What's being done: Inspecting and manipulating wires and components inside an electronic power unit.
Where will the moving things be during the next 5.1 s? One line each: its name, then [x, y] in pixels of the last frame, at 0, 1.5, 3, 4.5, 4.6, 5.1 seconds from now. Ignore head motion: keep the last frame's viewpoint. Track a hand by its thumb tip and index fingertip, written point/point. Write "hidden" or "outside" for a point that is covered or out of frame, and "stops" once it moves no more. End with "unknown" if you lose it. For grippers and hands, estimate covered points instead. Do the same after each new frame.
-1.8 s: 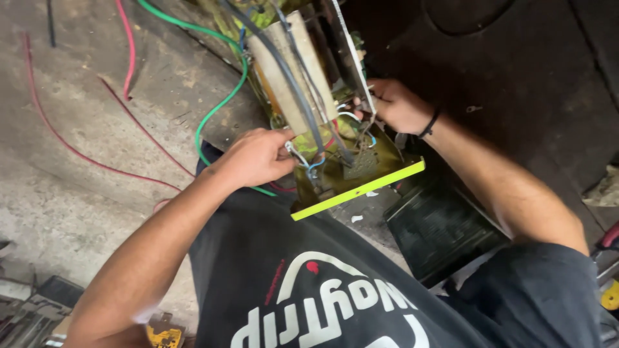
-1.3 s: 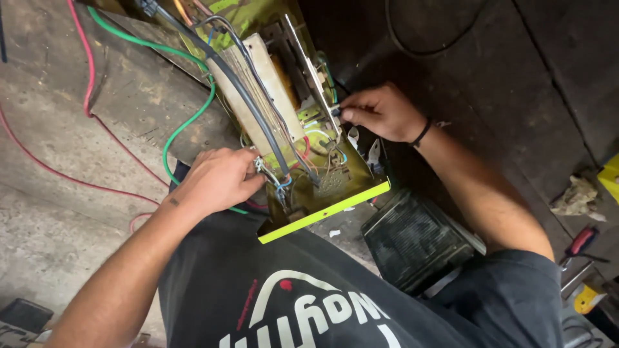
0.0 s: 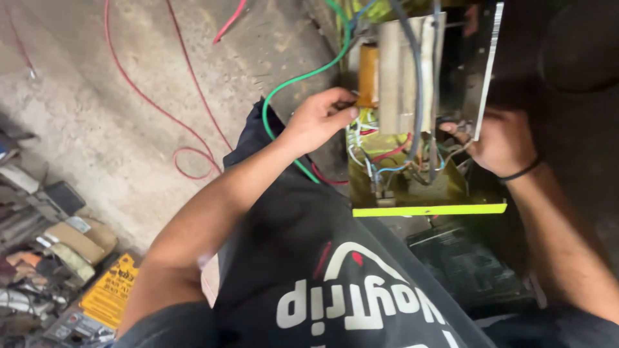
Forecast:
open yellow-green power unit: [421, 97] [419, 110] [422, 113] [411, 88] stops
left hand: [356, 113]/[357, 103] [365, 124]/[372, 112] [366, 119]/[357, 106] [358, 121]/[351, 119] [358, 121]/[352, 120] [359, 111]/[347, 119]
right hand: [447, 127]/[452, 124] [438, 122]/[466, 121] [441, 131]/[468, 121] [447, 132]/[456, 110] [447, 130]/[457, 116] [525, 166]/[538, 140]

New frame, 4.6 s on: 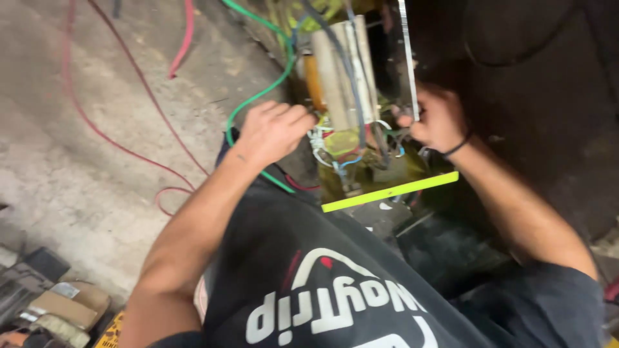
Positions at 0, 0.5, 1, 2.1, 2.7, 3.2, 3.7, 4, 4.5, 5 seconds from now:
open yellow-green power unit: [358, 87] [358, 87] [358, 87] [355, 67] [359, 64] [363, 63] [362, 65] [349, 82] stops
green cable with clamp: [259, 96] [259, 96] [259, 96] [259, 96] [259, 96] [259, 96] [259, 96] [259, 96] [265, 89] [204, 118]
left hand: [311, 126]/[307, 126] [309, 116]/[300, 126] [322, 21]/[372, 40] [343, 36]/[349, 29] [342, 23]/[361, 32] [356, 36]/[361, 30] [350, 45]/[357, 34] [296, 52]/[317, 54] [214, 20]/[236, 21] [129, 26]/[138, 28]
right hand: [394, 119]/[402, 105] [459, 135]/[464, 110] [336, 142]/[385, 117] [371, 146]/[368, 149] [373, 126]/[369, 148] [374, 128]/[370, 145] [366, 116]/[368, 141] [302, 167]/[309, 164] [244, 171]/[250, 174] [236, 209]/[241, 211]

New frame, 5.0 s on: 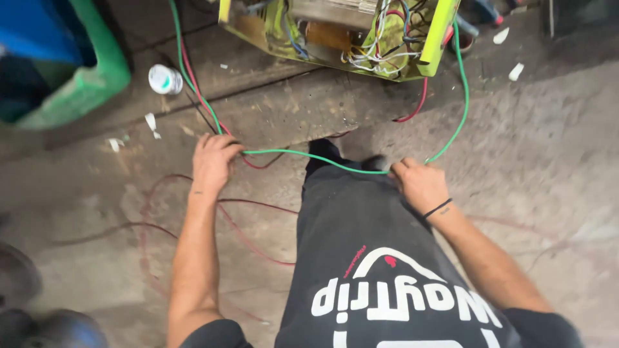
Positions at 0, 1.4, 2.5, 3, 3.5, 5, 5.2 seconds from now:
open yellow-green power unit: [334, 24] [334, 24] [334, 24] [334, 24] [351, 0] [360, 13] [364, 18]
green cable with clamp: [314, 157] [297, 74] stops
left hand: [240, 152]/[244, 150] [285, 45]/[290, 47] [287, 70]/[267, 27] [282, 48]/[282, 31] [280, 52]/[274, 40] [286, 94]/[286, 100] [288, 94]/[287, 100]
right hand: [393, 178]/[398, 176] [291, 86]/[295, 74] [288, 68]/[290, 69] [292, 70]/[297, 70] [286, 65]/[284, 48] [271, 12]/outside [269, 16]/[266, 9]

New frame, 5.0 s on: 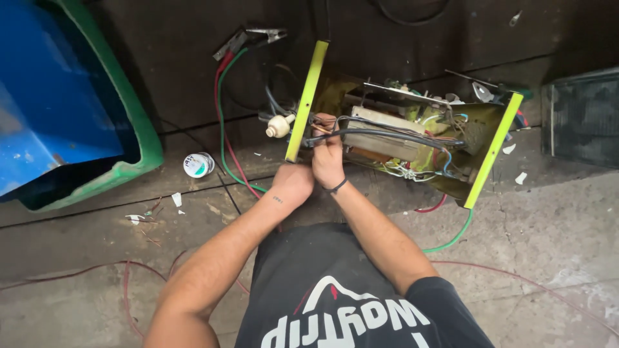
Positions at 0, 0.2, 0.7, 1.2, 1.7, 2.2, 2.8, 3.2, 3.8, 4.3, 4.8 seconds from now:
open yellow-green power unit: [397, 130] [399, 133] [401, 126] [397, 137] [392, 145] [389, 154] stops
left hand: [313, 177]/[311, 180] [313, 174]/[311, 179] [309, 173]/[307, 176] [312, 176]/[315, 170] [320, 167]/[323, 153] [317, 172]/[317, 167] [313, 165]/[320, 147] [315, 172]/[327, 157] [315, 168]/[319, 162] [317, 173]/[318, 173] [317, 175]/[313, 175]
right hand: [319, 128]/[315, 116] [316, 130]/[313, 123] [323, 120]/[324, 114] [322, 135]/[322, 123] [328, 141]/[325, 133] [331, 135]/[335, 121] [355, 180]/[359, 161] [350, 179]/[352, 163] [333, 169]/[328, 147] [319, 170]/[318, 163] [320, 178]/[320, 158]

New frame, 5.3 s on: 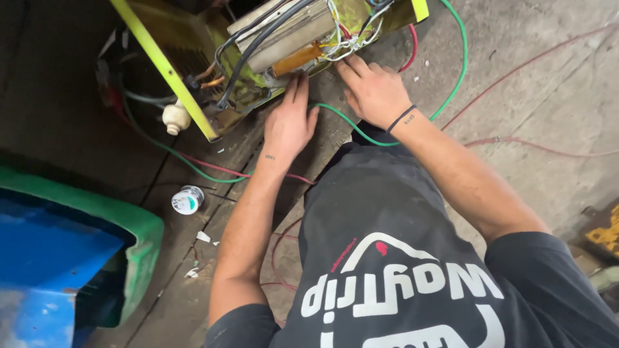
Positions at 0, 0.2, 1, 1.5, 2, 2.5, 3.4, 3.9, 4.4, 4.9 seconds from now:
left hand: [316, 109]/[303, 75] [314, 104]/[306, 74] [318, 97]/[304, 73] [310, 103]/[296, 81] [302, 107]/[282, 88] [307, 112]/[284, 85] [321, 106]/[305, 71] [330, 99]/[323, 74] [361, 51]/[357, 27] [354, 39]/[355, 25]
right hand: [346, 93]/[337, 65] [335, 93]/[326, 67] [332, 91]/[317, 74] [330, 96]/[314, 72] [329, 98]/[314, 72] [344, 84]/[343, 67] [353, 83]/[347, 54] [364, 80]/[360, 62] [369, 51]/[368, 22] [364, 43]/[366, 18]

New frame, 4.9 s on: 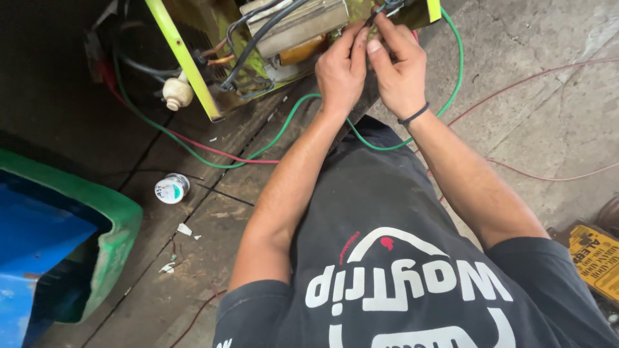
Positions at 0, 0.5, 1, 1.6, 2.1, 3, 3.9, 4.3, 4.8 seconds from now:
left hand: [362, 36]/[364, 23] [357, 32]/[353, 21] [362, 56]/[346, 25] [353, 72]/[343, 35] [347, 71]/[338, 42] [353, 84]/[338, 40] [370, 52]/[370, 12] [367, 15]/[362, 9] outside/[364, 5]
right hand: [372, 41]/[376, 16] [369, 47]/[372, 13] [371, 41]/[376, 5] [360, 24]/outside [350, 31]/outside [360, 30]/outside [376, 55]/[378, 18] [370, 52]/[375, 12] [375, 54]/[391, 5]

